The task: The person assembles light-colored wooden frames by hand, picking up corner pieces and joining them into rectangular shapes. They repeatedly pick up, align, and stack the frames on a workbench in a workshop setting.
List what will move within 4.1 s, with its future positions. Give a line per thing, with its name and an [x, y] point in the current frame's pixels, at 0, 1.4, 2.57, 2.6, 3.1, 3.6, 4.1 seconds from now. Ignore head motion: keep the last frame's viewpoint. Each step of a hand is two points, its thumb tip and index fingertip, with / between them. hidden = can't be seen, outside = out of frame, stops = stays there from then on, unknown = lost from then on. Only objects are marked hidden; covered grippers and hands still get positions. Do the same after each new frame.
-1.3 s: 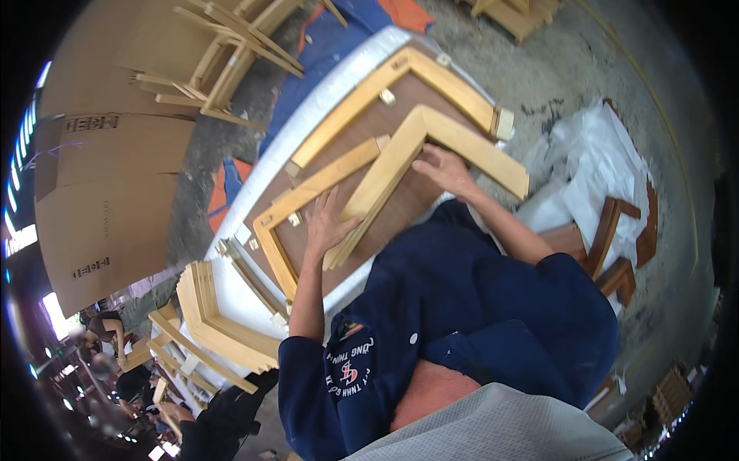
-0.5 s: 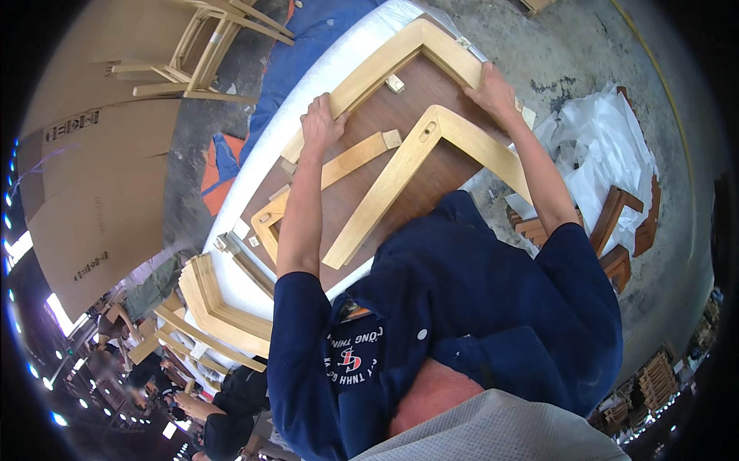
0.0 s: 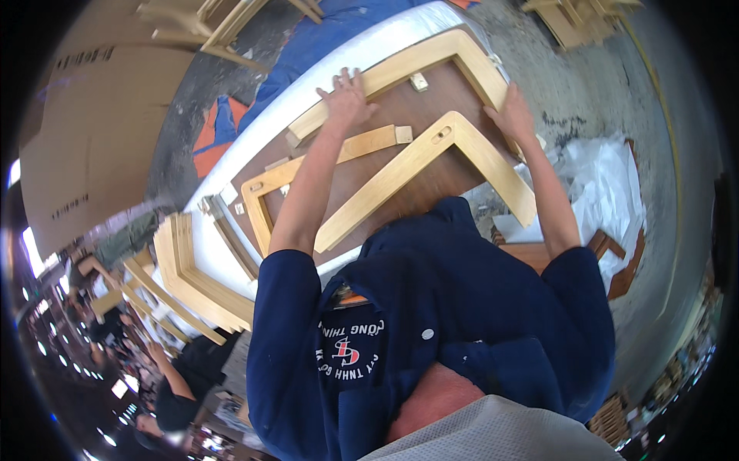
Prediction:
light wooden L-shaped piece: [418, 55] hidden [400, 79] [400, 79] [400, 79] [402, 67] [410, 58]
light wooden L-shaped piece: [418, 153] [275, 145] [278, 175] stops
left hand: [374, 102]/[353, 71] [264, 233]/[232, 239] [243, 220]/[221, 231] [230, 218]/[210, 232] [262, 199]/[243, 203] [350, 116]/[332, 97] [368, 97]/[354, 79]
right hand: [488, 105]/[512, 88] [362, 139]/[346, 107] [340, 155]/[327, 130] [342, 155]/[329, 130] [339, 158]/[322, 129] [470, 100]/[478, 88] [465, 73]/[461, 77]

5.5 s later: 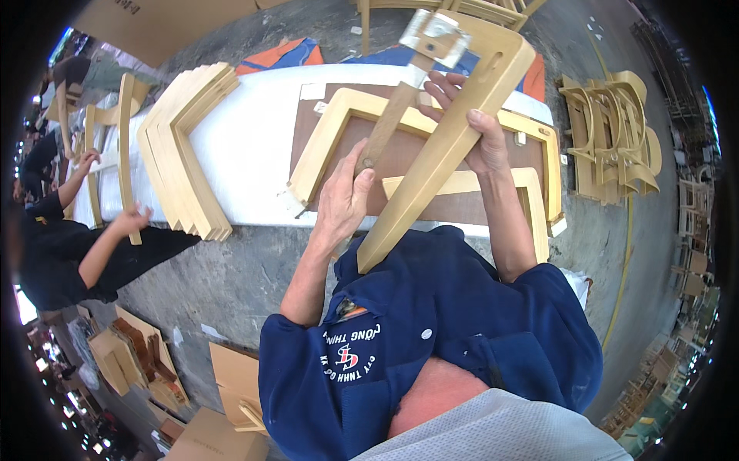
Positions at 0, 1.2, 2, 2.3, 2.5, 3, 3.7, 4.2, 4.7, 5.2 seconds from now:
light wooden L-shaped piece: [468, 115] [594, 211] [551, 169] [542, 156] [533, 140] [526, 142] [478, 144] [401, 109] [304, 113] [260, 101]
light wooden L-shaped piece: [375, 106] [386, 115] [461, 100] [505, 107] [500, 126] [492, 115] [443, 139] [349, 117] [224, 168] [210, 163]
dark wooden gauge bar with taped ends: [390, 121] [583, 194] [536, 168] [528, 157] [514, 153] [506, 151] [460, 150] [375, 138] [293, 141] [261, 148]
left hand: [371, 170]/[361, 140] [387, 101]/[345, 120] [484, 39]/[484, 50] [530, 91]/[512, 68] [533, 93]/[520, 72] [499, 193]/[463, 138] [477, 157]/[441, 107] [368, 140]/[341, 103] [234, 200]/[244, 188] [241, 223]/[251, 220]
right hand: [471, 113]/[450, 74] [615, 196]/[616, 171] [584, 129]/[562, 95] [563, 113]/[533, 80] [545, 96]/[520, 71] [508, 121]/[503, 99] [467, 79]/[454, 71] [374, 53]/[375, 49] [278, 94]/[300, 75] [244, 112]/[276, 90]

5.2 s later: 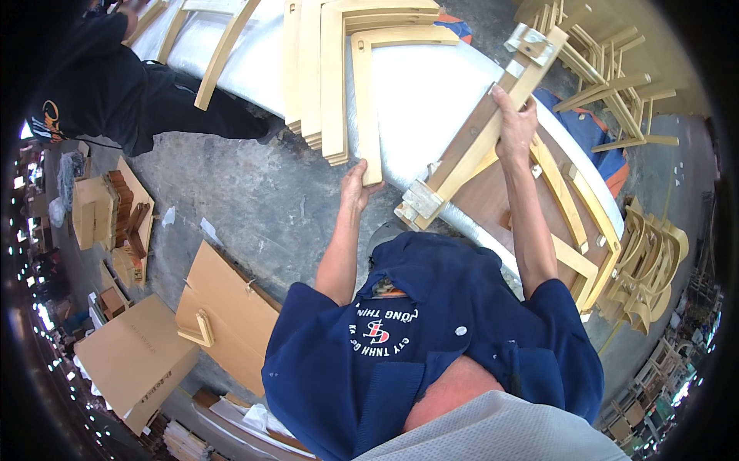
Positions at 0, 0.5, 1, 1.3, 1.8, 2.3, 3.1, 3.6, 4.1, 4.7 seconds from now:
light wooden L-shaped piece: [517, 97] [434, 79] [371, 63] [361, 76] stops
light wooden L-shaped piece: [568, 256] [568, 256] [568, 256] [568, 256] [569, 260] [607, 271] [611, 239] [605, 227] stops
light wooden L-shaped piece: hidden hidden hidden hidden hidden hidden [563, 260] [563, 263] [640, 227] [549, 167]
dark wooden gauge bar with taped ends: [476, 127] [402, 124] [261, 187] [372, 148] [448, 111] [452, 118] stops
left hand: [363, 160]/[368, 163] [409, 169]/[395, 141] [299, 225]/[275, 210] [380, 195]/[366, 177] [434, 133]/[421, 125] [541, 234]/[557, 216] [574, 205]/[593, 190] [547, 266]/[558, 248] [615, 260]/[614, 232] [494, 167]/[489, 137]
right hand: [495, 88]/[514, 90] [426, 89]/[436, 85] [356, 78]/[386, 64] [401, 98]/[413, 89] [572, 296]/[588, 302] [574, 301]/[585, 305] [591, 277]/[598, 285] [565, 289]/[566, 281] [585, 256]/[587, 241] [561, 234]/[571, 222]

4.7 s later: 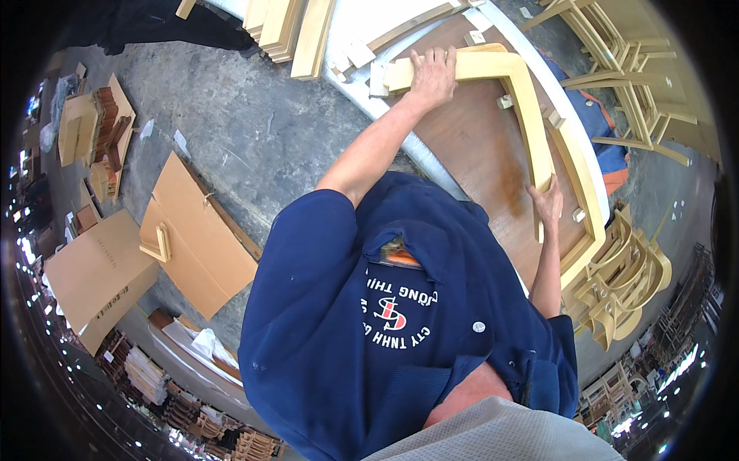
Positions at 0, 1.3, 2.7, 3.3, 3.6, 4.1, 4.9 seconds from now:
light wooden L-shaped piece: [587, 190] [587, 190] [586, 208] [586, 215] [572, 220] [561, 125] [576, 161]
light wooden L-shaped piece: [525, 101] [514, 87] stops
dark wooden gauge bar with taped ends: [410, 25] [410, 25] [410, 25] [410, 25] [404, 38] [473, 28] [556, 156]
left hand: [454, 84]/[450, 49] [479, 53]/[475, 32] [558, 166]/[573, 156] [573, 200]/[585, 182] [435, 41]/[420, 15] [460, 45]/[457, 23] [532, 169]/[558, 135]
right hand: [531, 184]/[547, 175] [528, 146]/[551, 134] [558, 243]/[561, 239] [611, 230]/[605, 218] [614, 237]/[612, 227] [587, 118]/[593, 96] [619, 156]/[613, 111]

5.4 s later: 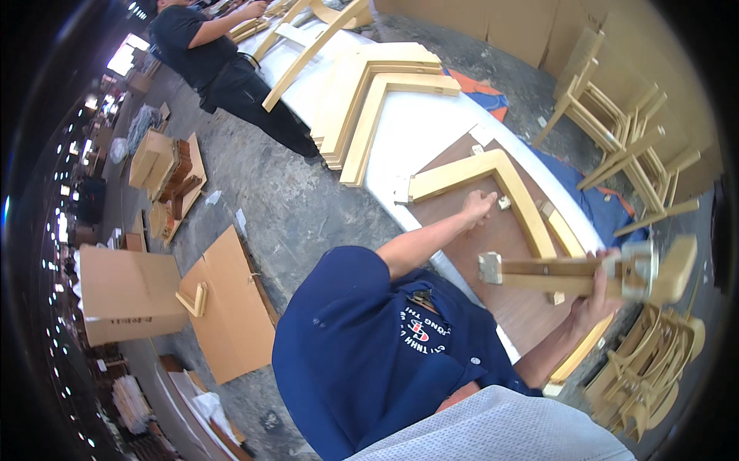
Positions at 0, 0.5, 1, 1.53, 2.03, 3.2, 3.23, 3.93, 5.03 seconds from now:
light wooden L-shaped piece: [583, 285] [613, 307] [606, 306] [611, 247] [544, 229] [551, 252] [553, 251] [522, 211] [477, 100]
light wooden L-shaped piece: [514, 188] [516, 190] [558, 161] [570, 191] [508, 219] [526, 241] [527, 240] [477, 210] [373, 103]
dark wooden gauge bar with taped ends: [560, 269] [572, 293] [569, 299] [563, 255] [521, 235] [524, 274] [525, 272] [495, 212] [432, 106]
left hand: [499, 193]/[493, 202] [526, 181]/[498, 179] [572, 145]/[553, 121] [620, 178]/[607, 150] [542, 156]/[533, 137] [519, 292]/[514, 227] [519, 291]/[514, 227] [527, 179]/[527, 135] [369, 111]/[377, 116]
right hand: [602, 268]/[619, 254] [586, 291]/[613, 285] [596, 296]/[615, 281] [627, 232]/[611, 190] [566, 196]/[559, 180] [541, 239]/[561, 214] [542, 236]/[561, 213] [552, 115]/[546, 111] [455, 62]/[480, 63]

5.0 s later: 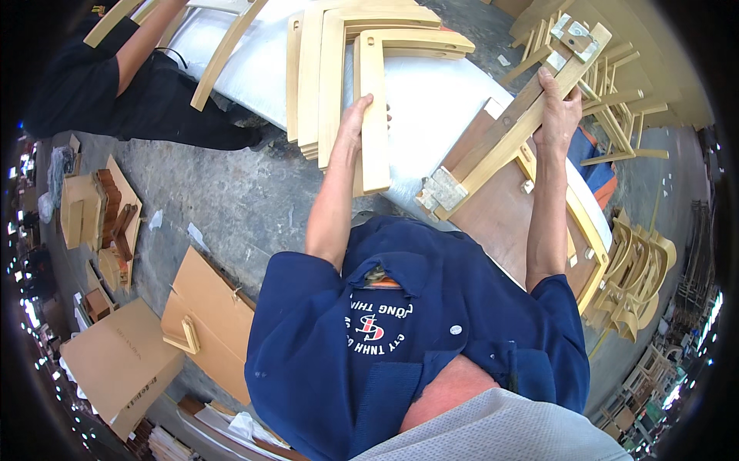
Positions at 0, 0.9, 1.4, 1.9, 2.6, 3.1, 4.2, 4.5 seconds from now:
light wooden L-shaped piece: [543, 109] [436, 59] [372, 64] [371, 71] [366, 73] [352, 68] [345, 71] [345, 71]
light wooden L-shaped piece: [373, 86] [364, 69] hidden hidden hidden hidden hidden hidden
dark wooden gauge bar with taped ends: [508, 121] [338, 110] [299, 111] [453, 120] [445, 127] stops
left hand: [372, 99]/[376, 101] [337, 114]/[342, 105] [323, 141]/[308, 120] [450, 129]/[443, 120] [356, 135]/[342, 124] [308, 123]/[295, 120] [381, 327]/[384, 329] [354, 322]/[357, 322]
right hand: [542, 71]/[555, 69] [430, 37]/[443, 30] [363, 51]/[392, 39] [474, 124]/[478, 126] [395, 70]/[399, 76] [344, 48]/[352, 63] [292, 194]/[285, 174] [324, 307]/[314, 293]

